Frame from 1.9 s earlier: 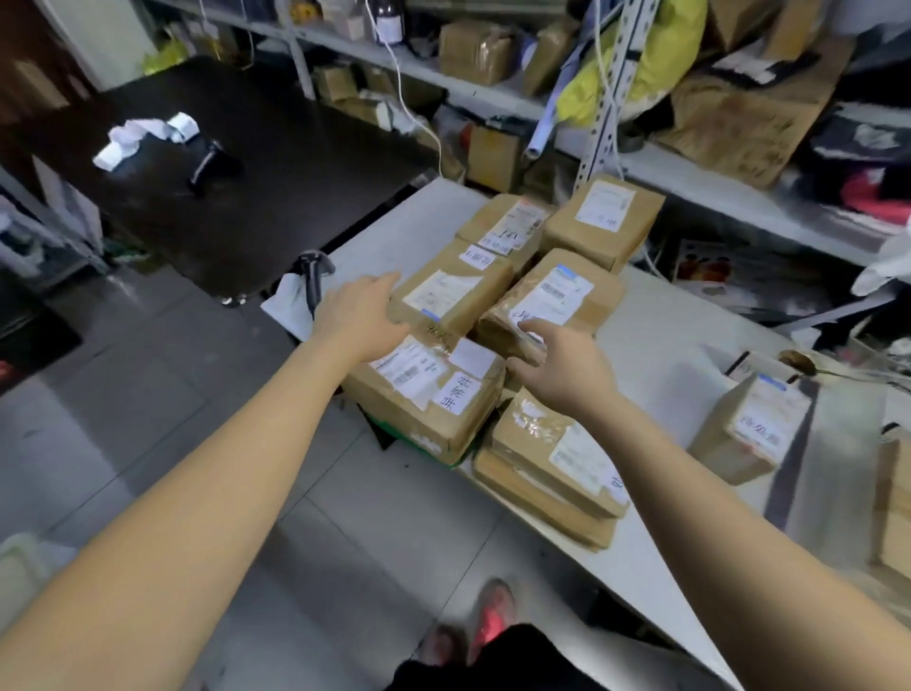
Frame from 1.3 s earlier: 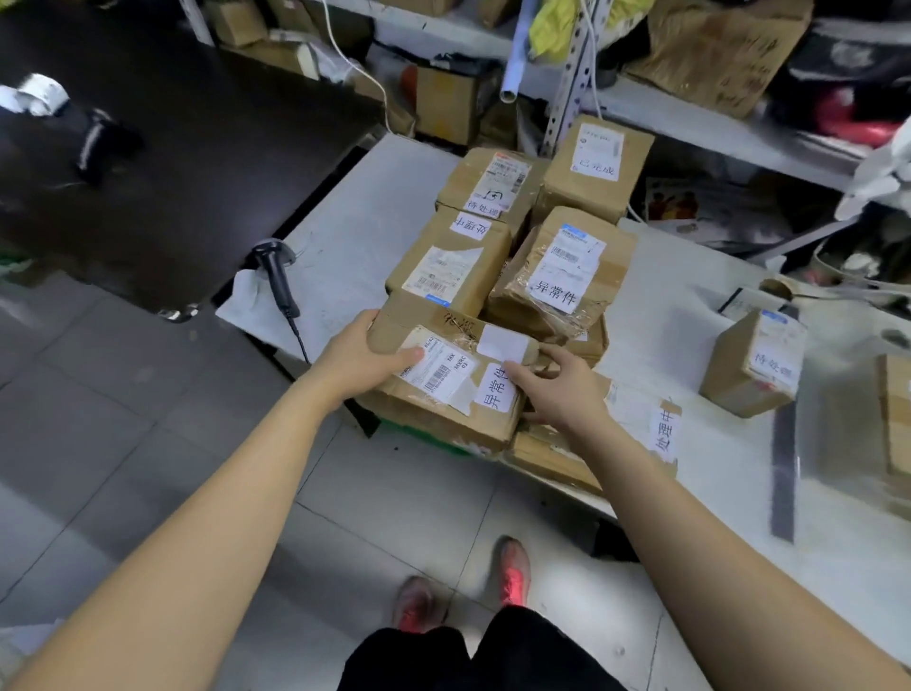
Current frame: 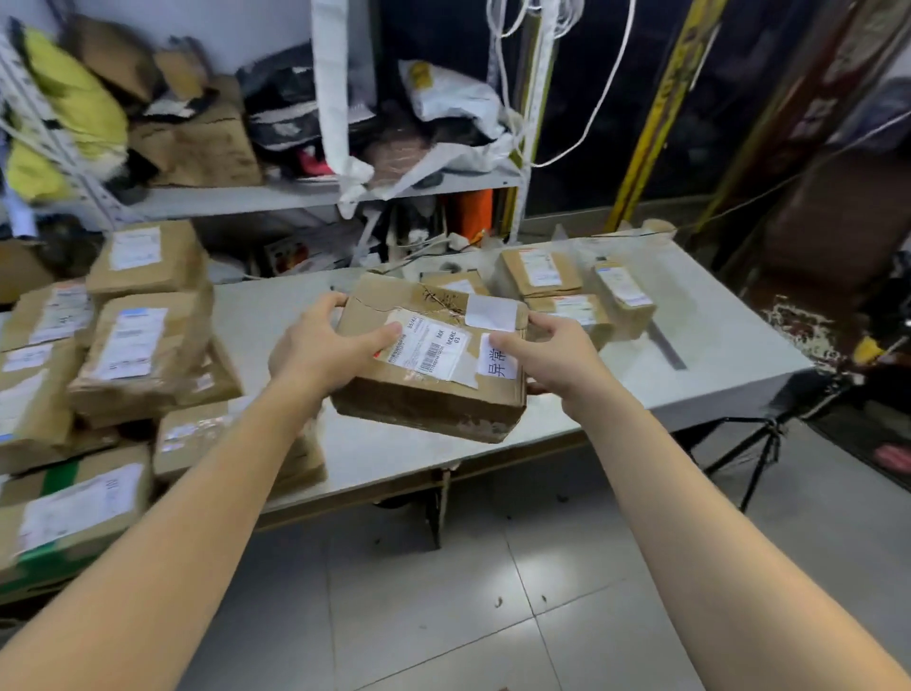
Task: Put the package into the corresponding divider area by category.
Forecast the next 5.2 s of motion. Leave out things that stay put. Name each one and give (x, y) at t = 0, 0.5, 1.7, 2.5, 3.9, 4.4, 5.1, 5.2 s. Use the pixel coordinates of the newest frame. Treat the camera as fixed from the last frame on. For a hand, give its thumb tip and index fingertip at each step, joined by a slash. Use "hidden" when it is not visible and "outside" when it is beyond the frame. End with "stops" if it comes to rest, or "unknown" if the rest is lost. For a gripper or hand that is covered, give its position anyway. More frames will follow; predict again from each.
wide cardboard box with three white labels: (431, 356) (613, 294) (655, 245) (650, 253) hidden hidden hidden hidden
left hand: (408, 321)/(363, 296) (602, 254)/(550, 235) (646, 224)/(640, 203) (635, 230)/(620, 206) (146, 357)/(95, 313) (56, 358)/(31, 338) (120, 347)/(115, 340) (115, 346)/(116, 341)
right hand: (491, 333)/(503, 322) (676, 276)/(683, 261) (679, 256)/(708, 259) (678, 254)/(713, 252) (270, 326)/(257, 271) (160, 338)/(168, 296) (142, 342)/(160, 327) (138, 342)/(155, 325)

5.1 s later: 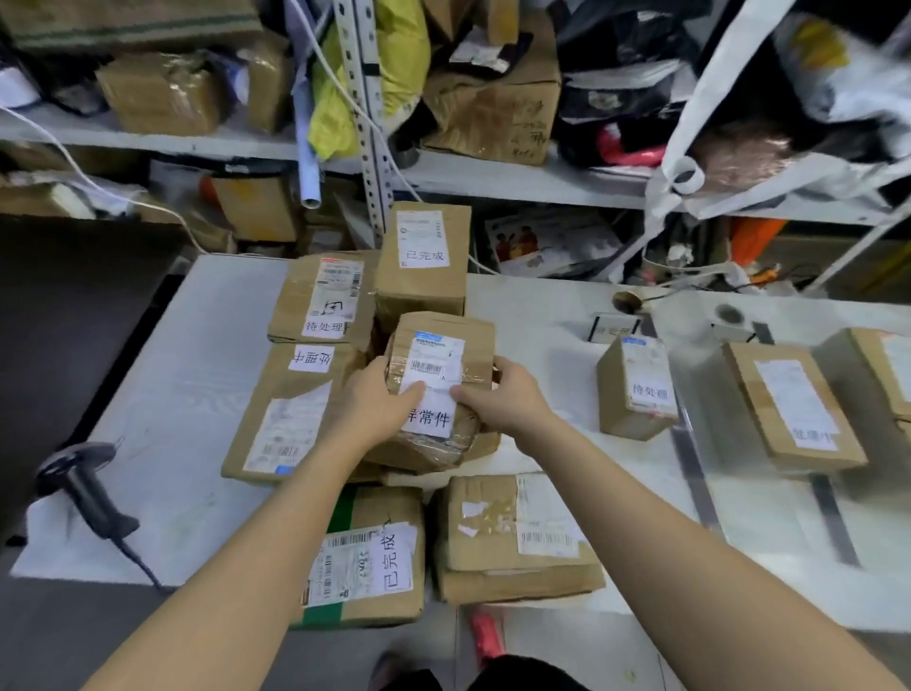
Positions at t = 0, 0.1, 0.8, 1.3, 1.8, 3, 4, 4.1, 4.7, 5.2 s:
crumpled taped box with blue-topped label: (437, 385) (441, 391) (735, 474) outside outside outside outside stops
left hand: (422, 385)/(408, 366) (425, 389)/(415, 372) (770, 496)/(716, 422) outside outside outside outside outside (694, 663)/(592, 595) (393, 521)/(325, 459)
right hand: (454, 391)/(466, 369) (457, 396)/(469, 371) (819, 528)/(854, 501) outside outside outside outside outside (818, 598)/(777, 493) (488, 458)/(463, 393)

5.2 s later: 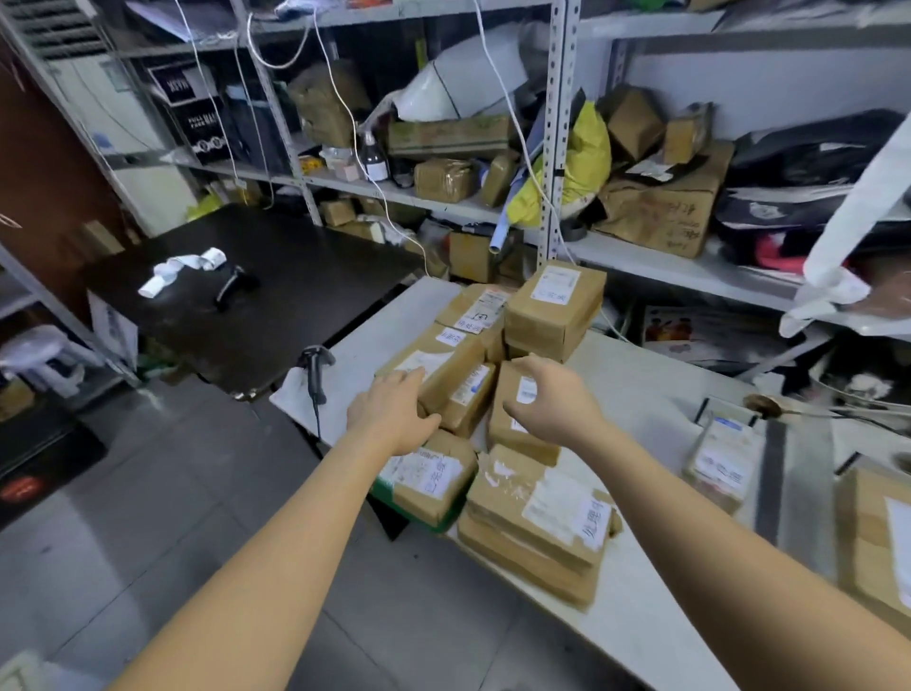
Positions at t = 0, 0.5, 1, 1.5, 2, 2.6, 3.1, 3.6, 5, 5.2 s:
long cardboard box with torn blue-edged label: (434, 363) (434, 363) (429, 365) (452, 366) (541, 434) (864, 568) outside outside hidden outside
left hand: (436, 405)/(419, 359) (405, 352)/(400, 326) (417, 367)/(416, 355) (442, 363)/(444, 350) (535, 440)/(540, 413) (890, 576)/(857, 526) outside outside (528, 296)/(510, 277) (542, 299)/(525, 294)
right hand: (506, 395)/(512, 357) (460, 360)/(473, 335) (426, 369)/(466, 359) (448, 376)/(486, 371) (549, 467)/(600, 451) outside outside outside (575, 311)/(594, 297) (558, 301)/(578, 301)

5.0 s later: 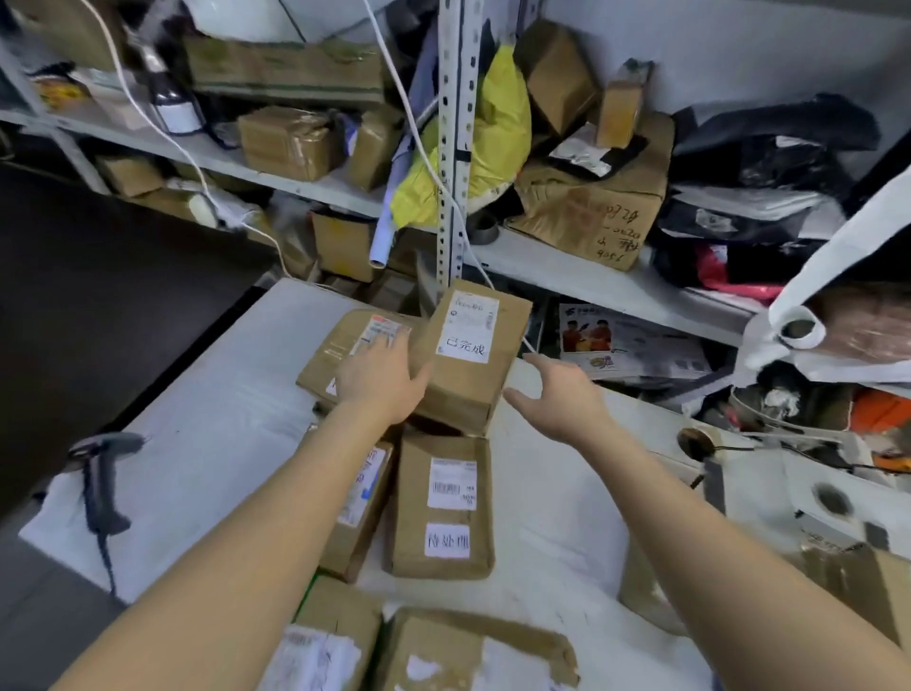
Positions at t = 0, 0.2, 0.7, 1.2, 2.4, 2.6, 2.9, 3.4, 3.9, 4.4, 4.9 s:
tall cardboard box with 已完成 label: (470, 349) (468, 351) (487, 369) (722, 464) outside outside outside outside stops
small flat box with 处理中 label: (477, 658) (477, 658) (477, 658) (477, 658) (477, 658) (477, 658) (477, 658) (477, 658) (477, 658) (481, 683) (556, 666)
left hand: (434, 356)/(404, 320) (453, 353)/(427, 337) (483, 366)/(458, 349) (816, 520)/(710, 458) outside outside outside outside outside/(459, 672) outside/(409, 661) outside/(477, 620)
right hand: (503, 382)/(524, 350) (476, 362)/(500, 347) (504, 390)/(515, 372) (855, 563)/(832, 509) outside outside outside outside outside/(647, 672) outside outside/(689, 687)

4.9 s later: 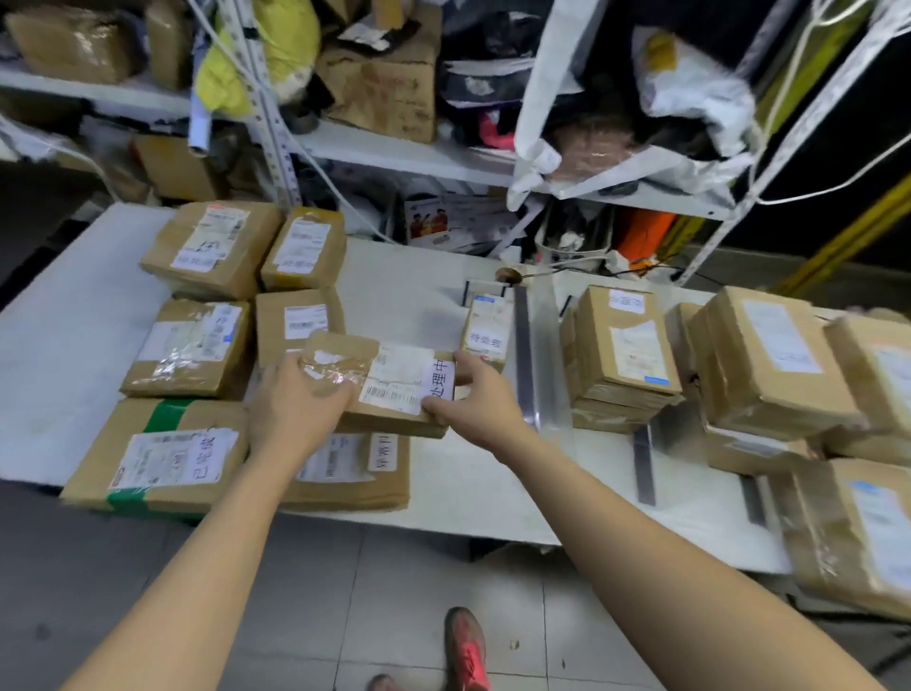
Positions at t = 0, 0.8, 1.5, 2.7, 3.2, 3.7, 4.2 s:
small flat box with 处理中 label: (377, 382) (661, 303) (646, 313) stops
flat worn box with 异常件 label: (342, 467) (342, 467) (342, 467) (342, 467) (345, 456) (385, 438) (574, 393)
left hand: (353, 382)/(311, 358) (647, 282)/(618, 241) (640, 276)/(632, 240) (318, 451)/(302, 423) (302, 464)/(284, 429) (349, 437)/(317, 388) (548, 390)/(524, 314)
right hand: (430, 401)/(453, 355) (713, 336)/(751, 307) (666, 340)/(710, 346) (407, 448)/(424, 413) (372, 474)/(406, 439) (416, 466)/(454, 421) (643, 454)/(692, 429)

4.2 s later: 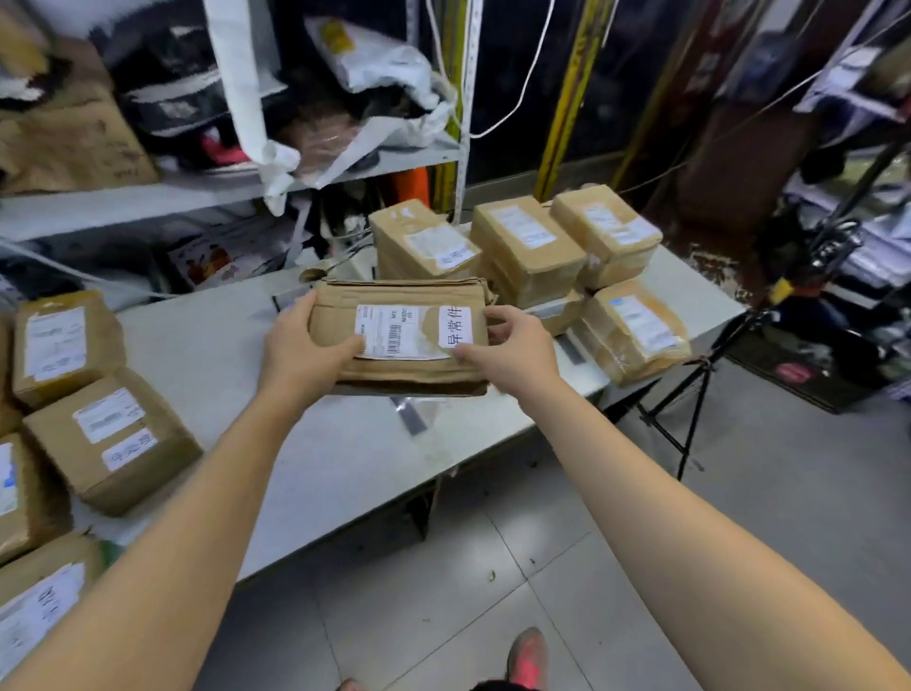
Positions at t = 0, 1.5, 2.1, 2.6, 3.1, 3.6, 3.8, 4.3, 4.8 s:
flat worn box with 异常件 label: (401, 336) (652, 331) (661, 322) (654, 319) stops
cardboard box with green tape: (43, 598) (43, 598) (43, 598) (43, 598) (43, 598) (43, 598) (46, 630) (76, 623) (218, 527)
left hand: (366, 337)/(318, 290) (647, 297)/(636, 270) (660, 300)/(649, 276) (567, 295)/(532, 261) (201, 477)/(135, 439) outside outside outside (100, 555)/(75, 512)
right hand: (455, 345)/(480, 312) (689, 341)/(714, 340) (716, 346)/(732, 340) (627, 307)/(623, 273) (342, 405)/(331, 360) (76, 553)/(87, 511) (50, 582)/(71, 538) (36, 628)/(94, 542) (174, 563)/(262, 481)

